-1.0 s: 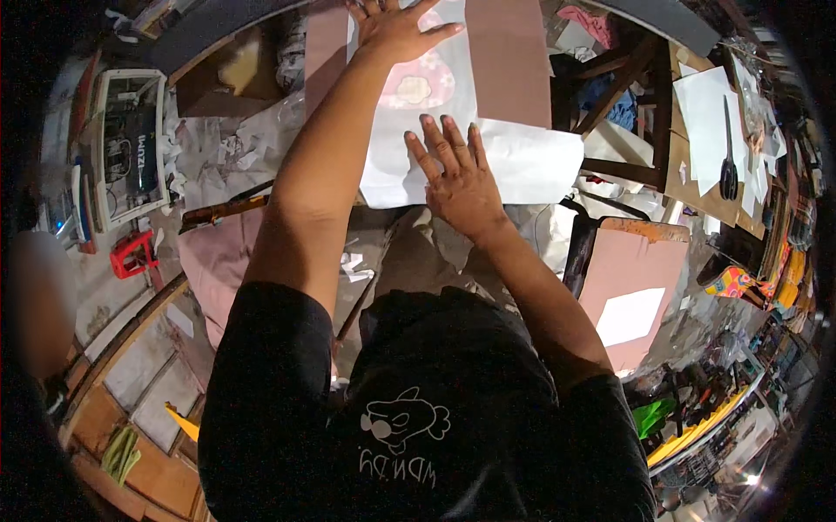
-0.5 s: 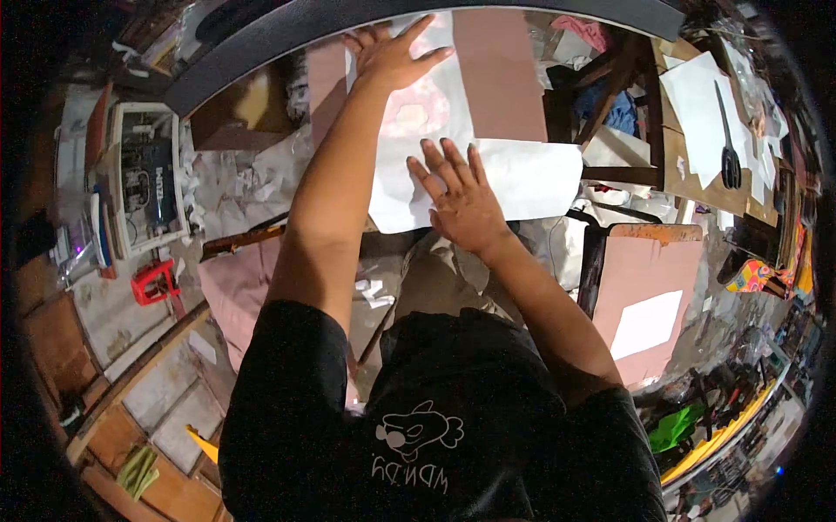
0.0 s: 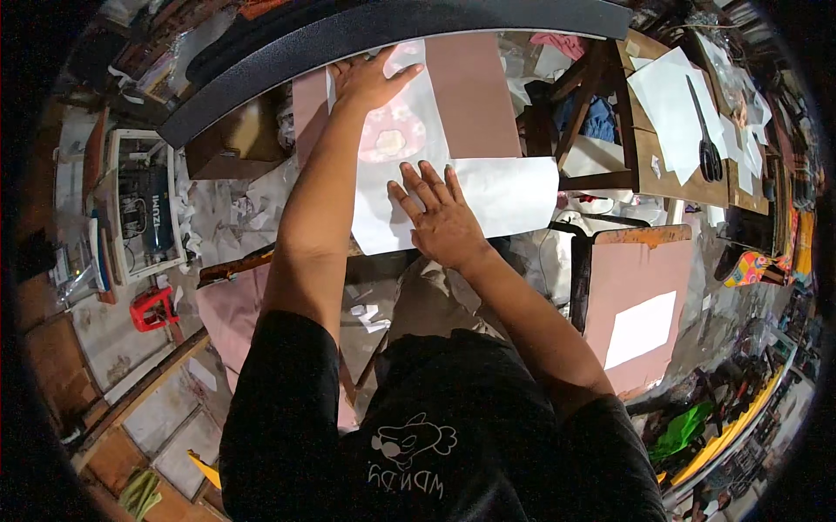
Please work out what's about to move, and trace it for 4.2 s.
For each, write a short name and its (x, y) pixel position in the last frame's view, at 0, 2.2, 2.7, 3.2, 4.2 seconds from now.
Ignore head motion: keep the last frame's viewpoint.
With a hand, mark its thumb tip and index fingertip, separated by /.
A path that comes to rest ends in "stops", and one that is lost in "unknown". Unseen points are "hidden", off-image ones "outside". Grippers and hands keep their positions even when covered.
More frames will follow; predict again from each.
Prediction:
black heat press lid with lever: (379, 16) hidden (376, 100) (396, 80) (427, 118)
left hand: (416, 71)/(398, 35) (372, 336)/(370, 336) (254, 289)/(209, 244) (484, 248)/(477, 174) (448, 189)/(458, 154)

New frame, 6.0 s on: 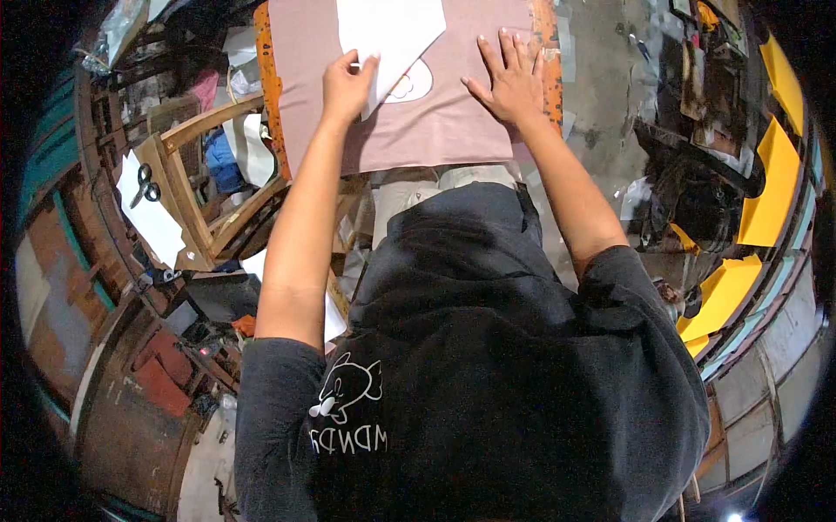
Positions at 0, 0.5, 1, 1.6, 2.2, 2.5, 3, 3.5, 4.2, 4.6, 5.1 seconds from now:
white rectangular backing sheet: (389, 33) (350, 46) (295, 23) (136, 104) (96, 326) (100, 332) (153, 223) (156, 225) (167, 230) stops
left hand: (379, 59)/(374, 61) (307, 19)/(308, 16) outside (80, 173)/(84, 164) (112, 400)/(114, 396) (110, 375)/(113, 382) (181, 259)/(174, 250) (193, 269)/(176, 246) (393, 134)/(362, 97) (442, 119)/(426, 76) (437, 134)/(420, 93)
right hand: (469, 79)/(483, 38) (471, 84)/(485, 42) (472, 84)/(484, 42) (408, 124)/(409, 78) (419, 146)/(415, 102) (404, 134)/(401, 95) (379, 72)/(389, 24) unknown

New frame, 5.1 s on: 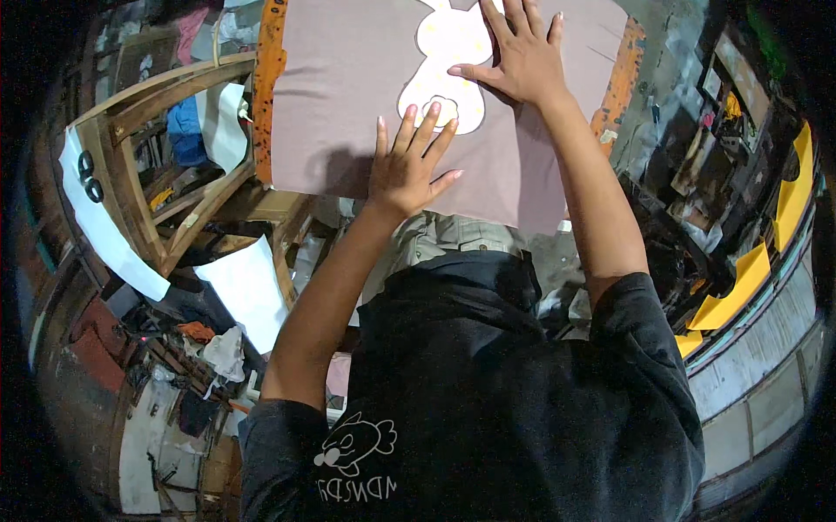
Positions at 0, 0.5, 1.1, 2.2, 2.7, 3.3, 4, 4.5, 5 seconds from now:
left hand: (456, 176)/(455, 124) (461, 184)/(464, 129) (460, 196)/(477, 151) (458, 201)/(472, 157) (459, 199)/(466, 151) (427, 162)/(406, 108) (438, 191)/(443, 137) (441, 189)/(450, 146) (400, 288)/(389, 260)
right hand: (457, 68)/outside (468, 118)/(490, 60) (546, 144)/(576, 112) (488, 44)/(515, 4) (521, 45)/(546, 10) (526, 39)/(537, 6) (482, 156)/(491, 109) (477, 169)/(484, 127) (470, 191)/(472, 155)

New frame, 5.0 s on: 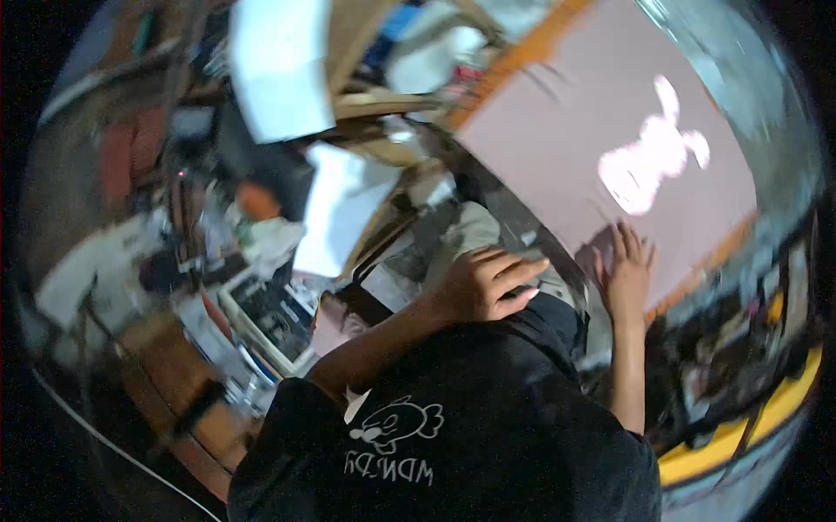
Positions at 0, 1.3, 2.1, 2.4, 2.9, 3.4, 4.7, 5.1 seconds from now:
black heat press lid with lever: (259, 183) (234, 215) (194, 231) (185, 244) stops
folded orange cloth: (257, 201) (262, 223) (184, 215) (176, 210) (156, 252) (388, 280) (269, 203) (275, 199)
left hand: (526, 293)/(537, 265) (260, 229)/(250, 212) (184, 227)/(189, 214) (173, 220)/(181, 211) (175, 288)/(164, 264) (321, 314)/(316, 298) (344, 314)/(331, 315) (343, 315)/(330, 316)
right hand: (601, 252)/(619, 226) (217, 281)/(200, 265) (68, 274)/(59, 271) (101, 355)/(93, 319) (194, 244)/(206, 217) (353, 240)/(351, 212) (266, 219)/(255, 189) (279, 222)/(259, 199)

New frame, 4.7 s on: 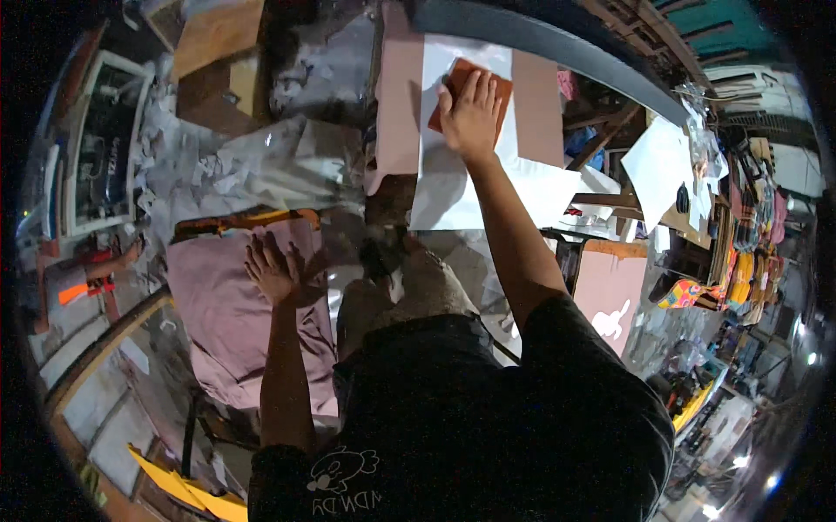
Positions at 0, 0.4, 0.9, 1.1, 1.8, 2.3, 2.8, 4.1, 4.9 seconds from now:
folded orange cloth: (470, 99) (479, 107) (484, 81) (512, 70) (444, 65) (459, 83) (455, 64) (473, 93) (520, 186)
left hand: (289, 249)/(265, 232) (290, 249)/(265, 233) (291, 253)/(267, 238) (292, 248)/(267, 235) (290, 248)/(265, 237) (293, 247)/(263, 233) (292, 241)/(264, 229) (347, 259)/(331, 242) (403, 200)/(403, 194)
right hand: (440, 94)/(478, 73) (444, 116)/(466, 80) (442, 75)/(485, 54) (457, 61)/(496, 48) (441, 78)/(451, 57) (433, 70)/(443, 65) (417, 61)/(434, 38) (443, 89)/(470, 68) (592, 177)/(558, 160)

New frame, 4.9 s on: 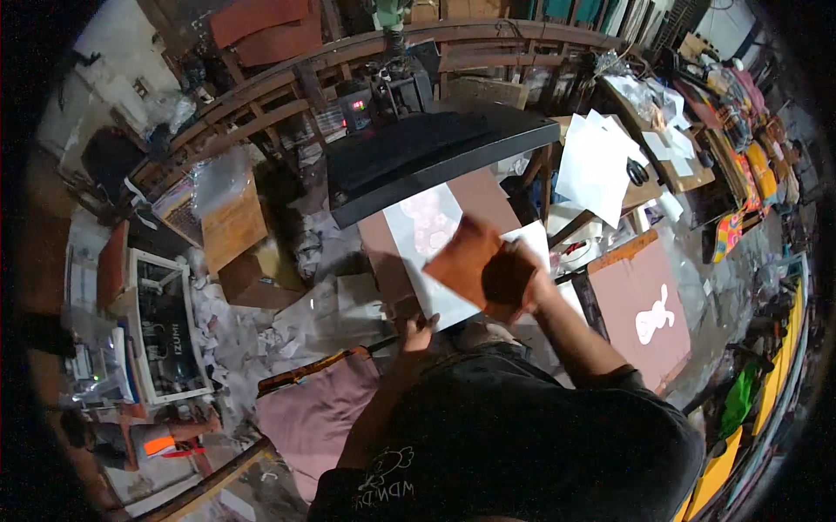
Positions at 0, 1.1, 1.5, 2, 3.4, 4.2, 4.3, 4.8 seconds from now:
L-shaped transfer sheet with floral bunny: (431, 248) (443, 266) (445, 272) (449, 272) (443, 269) (438, 282) (441, 278) (453, 286)
dusty pink fabric piece: (478, 200) (478, 210) stops
folded orange cloth: (481, 268) (458, 131) (458, 131) (458, 131) (458, 131) (458, 131) hidden hidden
black-handled scissors: (635, 170) (635, 170) (635, 170) (635, 170) (635, 170) (629, 164) (638, 161) (656, 173)
left hand: (425, 316)/(424, 311) (360, 315)/(370, 315) (360, 321)/(365, 321) (360, 325)/(365, 319) (399, 341)/(412, 330) (442, 367)/(441, 350) (457, 354)/(454, 341) (492, 346)/(488, 343)
right hand: (520, 230)/(494, 234) (553, 248)/(547, 249) (535, 267)/(527, 264) (538, 270)/(532, 269) (619, 246)/(617, 247) (627, 177)/(641, 175) (635, 174)/(646, 172) (668, 195)/(654, 175)

